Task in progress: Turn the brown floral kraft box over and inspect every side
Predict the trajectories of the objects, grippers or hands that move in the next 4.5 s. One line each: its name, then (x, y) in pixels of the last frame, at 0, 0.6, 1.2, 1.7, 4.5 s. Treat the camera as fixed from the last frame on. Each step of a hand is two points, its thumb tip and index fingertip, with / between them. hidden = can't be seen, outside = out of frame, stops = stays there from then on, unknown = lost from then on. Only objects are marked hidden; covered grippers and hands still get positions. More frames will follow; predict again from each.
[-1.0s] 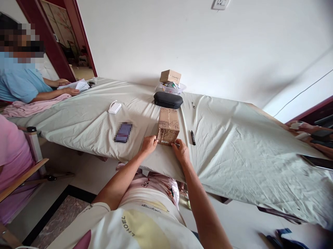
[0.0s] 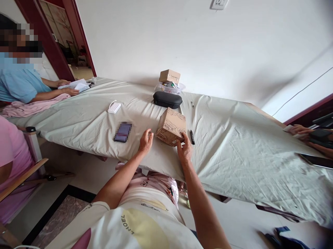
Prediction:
brown floral kraft box: (172, 127) (169, 129) (171, 126) (169, 126) (163, 126)
left hand: (152, 133)/(151, 130) (156, 137)/(158, 129) (157, 140)/(157, 138) (157, 141)/(156, 144) unknown
right hand: (178, 140)/(181, 133) (170, 142)/(176, 140) (177, 139)/(184, 132) (170, 143)/(173, 145) (170, 145)/(169, 135)

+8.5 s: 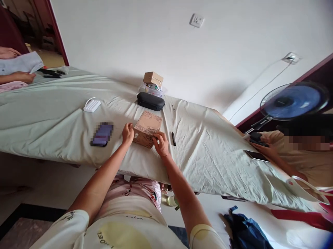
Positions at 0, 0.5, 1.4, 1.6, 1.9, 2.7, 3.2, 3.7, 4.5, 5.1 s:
brown floral kraft box: (147, 129) (146, 123) (154, 130) (154, 130) (156, 127) (149, 129) (149, 129) (152, 130) (153, 131) (150, 126)
left hand: (132, 122)/(132, 124) (142, 134)/(139, 127) (144, 136)/(142, 130) (145, 138)/(141, 129) (144, 137)/(140, 130) (143, 136)/(136, 125) (149, 144)/(146, 133) (140, 136)/(139, 127) (134, 133)/(132, 126) (138, 134)/(131, 127)
right hand: (154, 137)/(153, 135) (156, 138)/(156, 139) (156, 142)/(161, 132) (159, 140)/(161, 133) (165, 139)/(166, 134) (155, 142)/(156, 133) (145, 146)/(146, 136) (162, 138)/(169, 131) (171, 140)/(176, 133) (156, 141)/(160, 136)

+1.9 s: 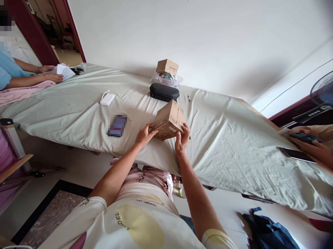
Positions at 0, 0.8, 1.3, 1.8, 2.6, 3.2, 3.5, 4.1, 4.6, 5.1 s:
brown floral kraft box: (170, 120) (162, 123) (162, 122) (164, 123) (166, 125) (163, 119) (162, 125) stops
left hand: (156, 130)/(153, 123) (155, 129)/(148, 118) (162, 137)/(159, 127) (153, 129)/(151, 120) (147, 126)/(145, 119) (151, 127)/(143, 120) (149, 126)/(143, 116) (160, 136)/(159, 125) (152, 128)/(151, 120) (151, 127)/(146, 119)
right hand: (179, 133)/(180, 127) (168, 136)/(169, 127) (158, 139)/(158, 129) (176, 132)/(183, 125) (186, 134)/(191, 126) (169, 135)/(173, 130) (179, 132)/(180, 129) (159, 139)/(158, 132) (173, 132)/(174, 130) (166, 137)/(166, 128)

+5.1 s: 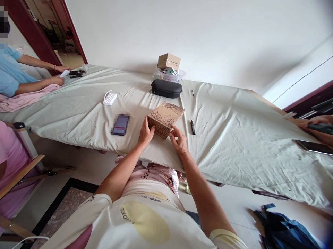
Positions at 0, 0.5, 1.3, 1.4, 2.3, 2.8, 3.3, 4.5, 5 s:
brown floral kraft box: (165, 119) (169, 120) (172, 116) (172, 117) (169, 114) (166, 120) (166, 119) stops
left hand: (154, 124)/(149, 116) (161, 130)/(161, 121) (154, 125)/(151, 118) (153, 125)/(151, 119) (156, 125)/(148, 114) (159, 127)/(153, 116) (164, 133)/(164, 123) (158, 130)/(160, 123) (154, 129)/(151, 122)
right hand: (169, 134)/(169, 125) (178, 129)/(182, 122) (191, 130)/(195, 124) (192, 130)/(194, 125) (179, 129)/(187, 122) (175, 131)/(174, 129) (185, 128)/(185, 124) (183, 128)/(187, 123) (178, 134)/(183, 126)

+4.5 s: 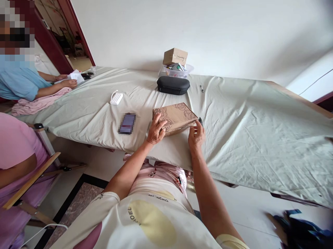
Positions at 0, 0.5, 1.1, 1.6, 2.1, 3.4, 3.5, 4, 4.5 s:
left hand: (164, 129)/(166, 122) (160, 128)/(157, 121) (157, 122)/(156, 120) (158, 127)/(157, 122) (160, 128)/(156, 121) (173, 134)/(170, 121) (173, 134)/(171, 121) (170, 133)/(170, 121) (173, 134)/(161, 118)
right hand: (191, 127)/(194, 121) (186, 133)/(191, 124) (194, 128)/(202, 121) (185, 131)/(192, 121) (181, 132)/(192, 121) (179, 131)/(176, 126) (180, 130)/(177, 125) (187, 127)/(190, 121) (187, 128)/(190, 122)

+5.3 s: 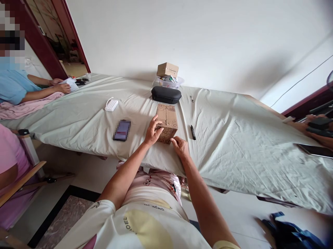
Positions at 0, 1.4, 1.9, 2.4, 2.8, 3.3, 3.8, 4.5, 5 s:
left hand: (162, 127)/(162, 122) (163, 127)/(162, 126) (162, 132)/(155, 120) (163, 134)/(158, 121) (155, 126)/(151, 119) (151, 134)/(150, 130) (153, 128)/(148, 123) (165, 137)/(162, 126) (161, 136)/(161, 127)
right hand: (170, 138)/(172, 143) (174, 132)/(175, 129) (164, 136)/(161, 129) (182, 121)/(187, 117) (181, 130)/(183, 128) (176, 136)/(180, 131) (181, 132)/(184, 128) (165, 142)/(162, 134) (184, 132)/(186, 128)

